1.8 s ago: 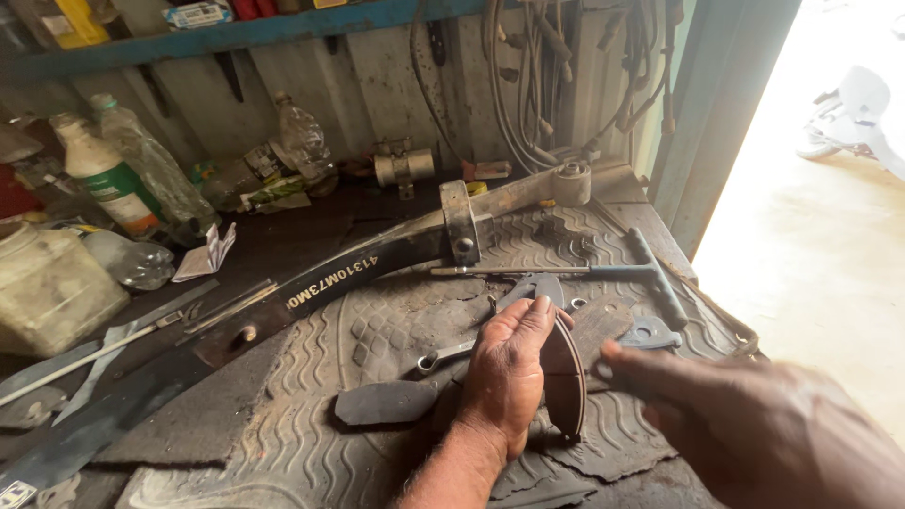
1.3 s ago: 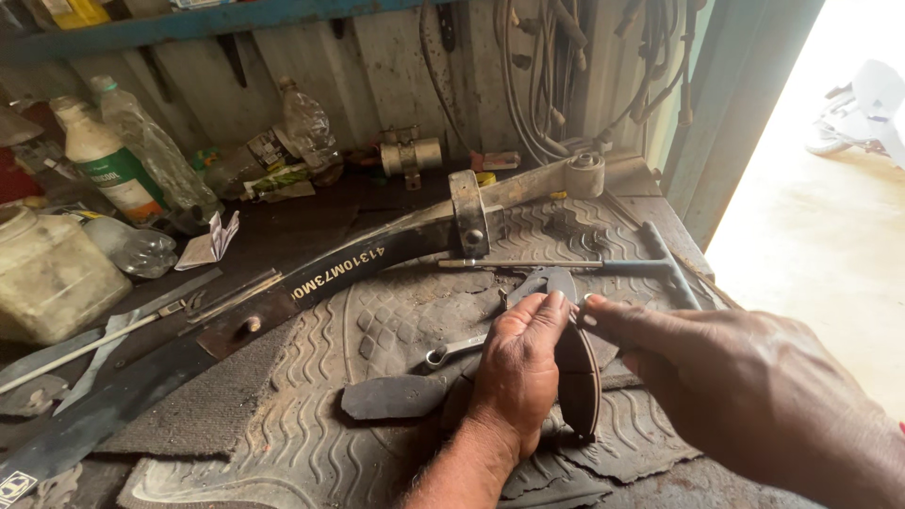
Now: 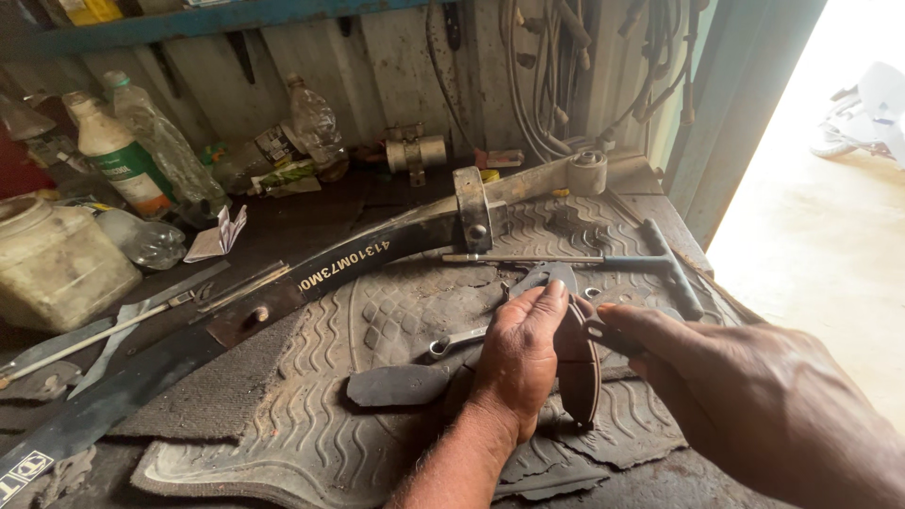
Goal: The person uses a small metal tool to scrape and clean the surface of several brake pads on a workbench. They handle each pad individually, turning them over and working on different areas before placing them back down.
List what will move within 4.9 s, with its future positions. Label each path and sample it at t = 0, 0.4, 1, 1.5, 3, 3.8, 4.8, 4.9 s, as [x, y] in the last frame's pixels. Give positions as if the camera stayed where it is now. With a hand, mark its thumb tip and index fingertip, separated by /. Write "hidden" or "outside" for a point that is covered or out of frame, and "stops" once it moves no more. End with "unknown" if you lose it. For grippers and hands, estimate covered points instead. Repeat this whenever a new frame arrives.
dark grooved brake pad: [577, 363] [587, 364] [606, 384] [606, 388] stops
small flat metal scraping tool: [605, 334] [598, 337] [662, 381] [663, 392] [626, 386] [599, 384] [595, 391] [602, 395]
left hand: [554, 281]/[584, 313] [574, 293]/[591, 321] [603, 316]/[597, 333] [594, 332]/[592, 329] [599, 342]/[584, 332] stops
right hand: [634, 360]/[600, 305] [659, 375]/[627, 347] [706, 413]/[682, 372] [717, 408]/[685, 388] [706, 421]/[654, 382] [667, 410]/[627, 375] [662, 414]/[617, 378] [682, 432]/[626, 385]

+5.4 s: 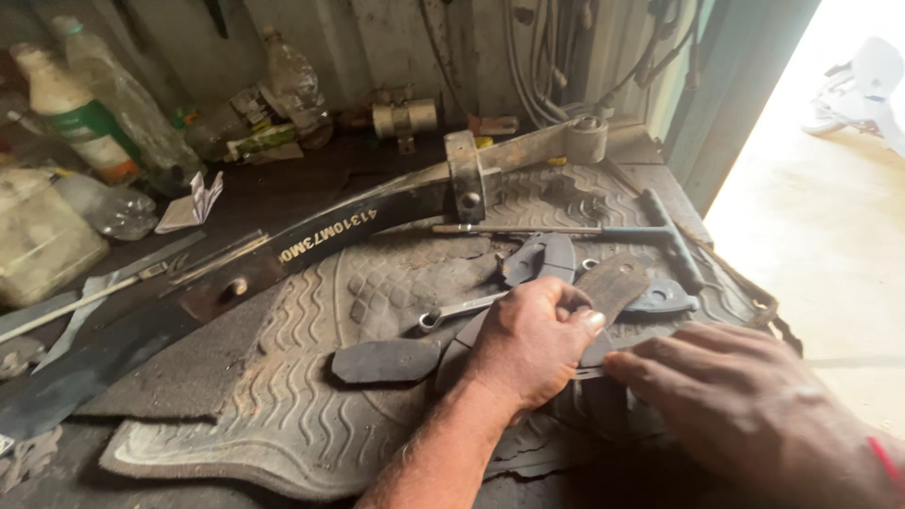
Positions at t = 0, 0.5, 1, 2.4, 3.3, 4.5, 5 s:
dark grooved brake pad: [600, 370] [601, 371] [599, 371] [606, 377] [606, 388] stops
small flat metal scraping tool: [591, 373] [593, 375] [595, 373] [624, 372] [615, 384] [597, 379] [579, 394]
left hand: [600, 320]/[586, 315] [602, 318]/[586, 315] [599, 318]/[587, 316] [610, 329]/[588, 326] [609, 334]/[599, 331] stops
right hand: [659, 395]/[614, 354] [668, 419]/[620, 361] [678, 414]/[623, 356] [702, 412]/[640, 358] [676, 421]/[623, 362] [676, 429]/[610, 371] [660, 485]/[601, 389]

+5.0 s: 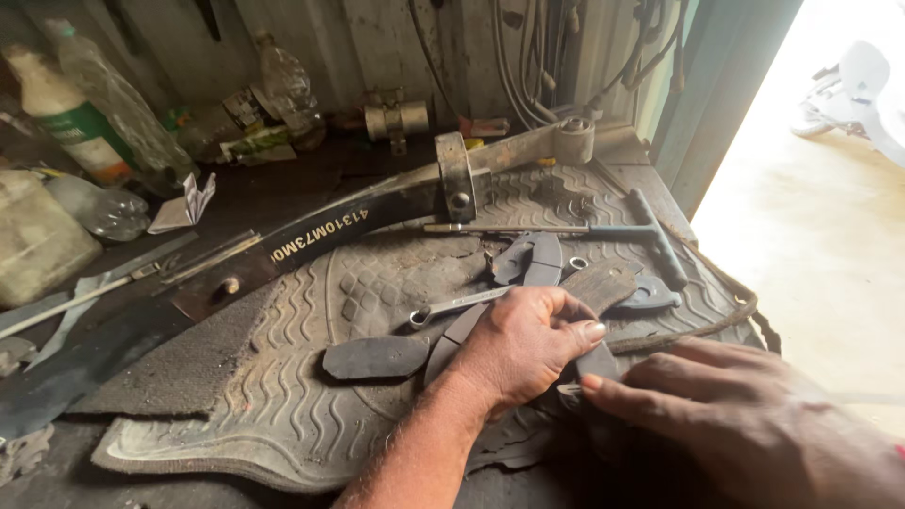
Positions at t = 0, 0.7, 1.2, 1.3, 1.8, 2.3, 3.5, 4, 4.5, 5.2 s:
dark grooved brake pad: [598, 379] [601, 389] [599, 386] [598, 388] [596, 383] [600, 382] [603, 388] [580, 391] [578, 294] [565, 352]
small flat metal scraping tool: [573, 389] [677, 373] [639, 388] [638, 390] [608, 385] [594, 386] [586, 396] [615, 387] [647, 378] [657, 383]
left hand: [605, 328]/[595, 327] [607, 337]/[594, 333] [605, 334]/[584, 333] [606, 334]/[585, 333] [603, 326]/[583, 327] [605, 326]/[585, 330] [611, 336]/[591, 334] [592, 333]/[580, 330] [627, 299]/[601, 283] [566, 298]/[550, 291]
right hand: [653, 477]/[594, 383] [750, 392]/[692, 346] [712, 406]/[674, 375] [709, 414]/[671, 380] [696, 445]/[641, 370] [699, 433]/[627, 380] [696, 436]/[613, 383] [741, 407]/[683, 369] [715, 402]/[685, 364] [709, 393]/[689, 367]

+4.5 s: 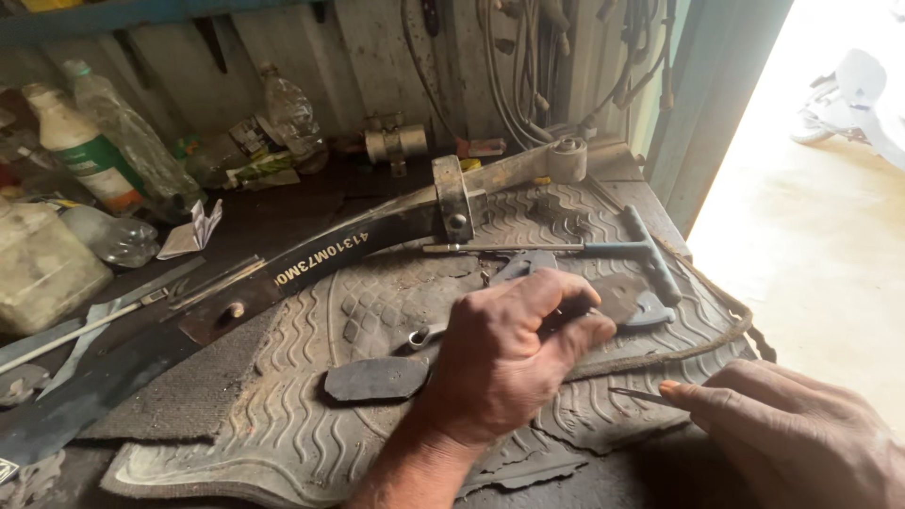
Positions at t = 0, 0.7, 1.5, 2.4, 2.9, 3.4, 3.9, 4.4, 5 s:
dark grooved brake pad: [568, 317] [562, 373] [565, 382] [572, 379] [568, 377] [562, 371] [582, 370] [657, 438] [650, 432]
small flat metal scraping tool: [643, 397] [655, 403] [602, 399] [572, 361] [573, 371] [598, 386] [676, 400] [699, 419] [672, 418]
left hand: [615, 322]/[591, 306] [561, 319]/[546, 312] [536, 296]/[546, 296] [531, 305]/[543, 301] [536, 294]/[547, 287] [541, 287]/[551, 271] [583, 312]/[596, 308] [601, 456]/[626, 371] [600, 448]/[608, 391]
right hand: [712, 422]/[680, 383] [707, 412]/[686, 386] [662, 450]/[607, 383] [607, 406]/[566, 341] [639, 426]/[590, 363] [640, 435]/[596, 363] [694, 438]/[667, 378] [753, 461]/[713, 421] [715, 444]/[667, 406]

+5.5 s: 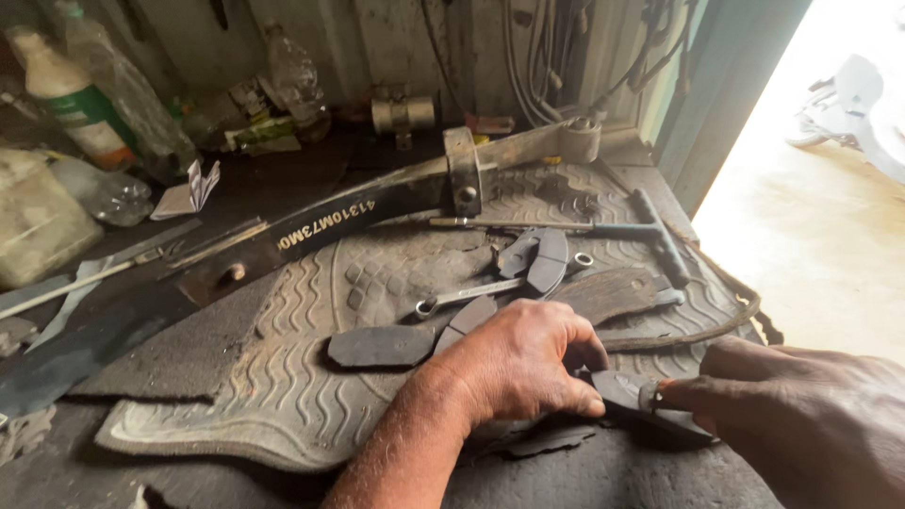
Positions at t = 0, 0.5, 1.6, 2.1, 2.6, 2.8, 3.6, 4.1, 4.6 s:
dark grooved brake pad: [648, 403] [631, 390] [639, 399] [616, 396] [610, 389] [634, 399] [623, 388] [681, 411] [676, 413]
small flat metal scraping tool: [652, 397] [610, 381] [645, 395] [596, 385] [597, 380] [646, 402] [613, 383] [693, 381] [682, 401]
left hand: [593, 415]/[596, 368] [590, 407]/[592, 362] [587, 412]/[586, 364] [583, 417]/[579, 373] [579, 416]/[578, 372] [587, 413]/[583, 369] [591, 415]/[592, 369] [623, 439]/[610, 389] [639, 438]/[624, 386]
right hand: [695, 431]/[639, 390] [675, 412]/[617, 383] [682, 419]/[636, 384] [667, 415]/[616, 383] [674, 412]/[621, 382] [688, 427]/[632, 388] [651, 412]/[608, 380] [744, 413]/[691, 374] [750, 441]/[701, 404]

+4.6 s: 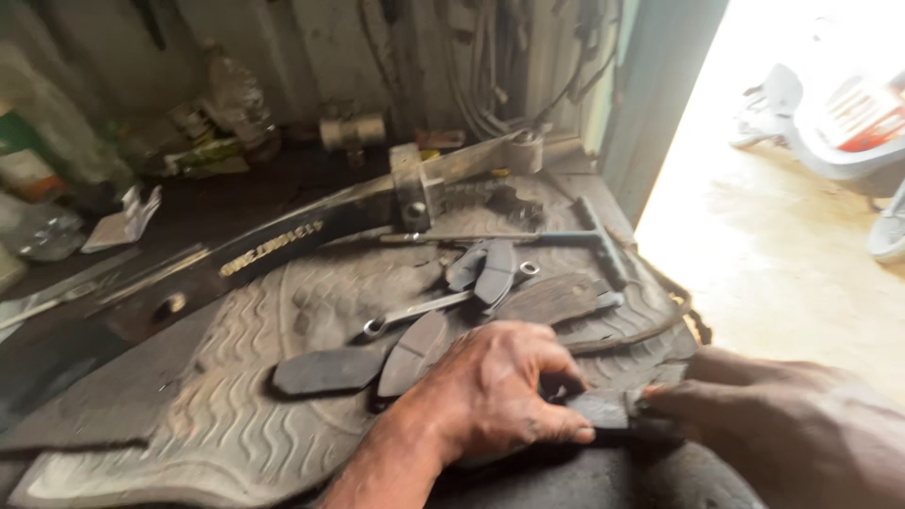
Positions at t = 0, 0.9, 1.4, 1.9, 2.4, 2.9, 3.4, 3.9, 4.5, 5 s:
dark grooved brake pad: [626, 416] [633, 411] [630, 413] [620, 413] [616, 410] [616, 406] [602, 415] [615, 420] [608, 413] [617, 413]
small flat metal scraping tool: [639, 403] [646, 399] [648, 407] [622, 398] [643, 402] [622, 400] [662, 429] [639, 414] [665, 438] [665, 433]
left hand: [591, 443]/[579, 392] [590, 435]/[582, 386] [589, 437]/[576, 388] [581, 441]/[564, 390] [585, 439]/[567, 388] [587, 451]/[570, 391] [558, 431]/[563, 379] [567, 436]/[570, 380] [565, 428]/[569, 377] [569, 423]/[572, 373]
right hand: [703, 438]/[657, 404] [688, 429]/[637, 392] [682, 429]/[639, 390] [699, 429]/[638, 395] [679, 434]/[620, 395] [672, 436]/[627, 389] [720, 462]/[668, 426] [693, 447]/[642, 409] [719, 468]/[666, 430] [719, 476]/[669, 427]

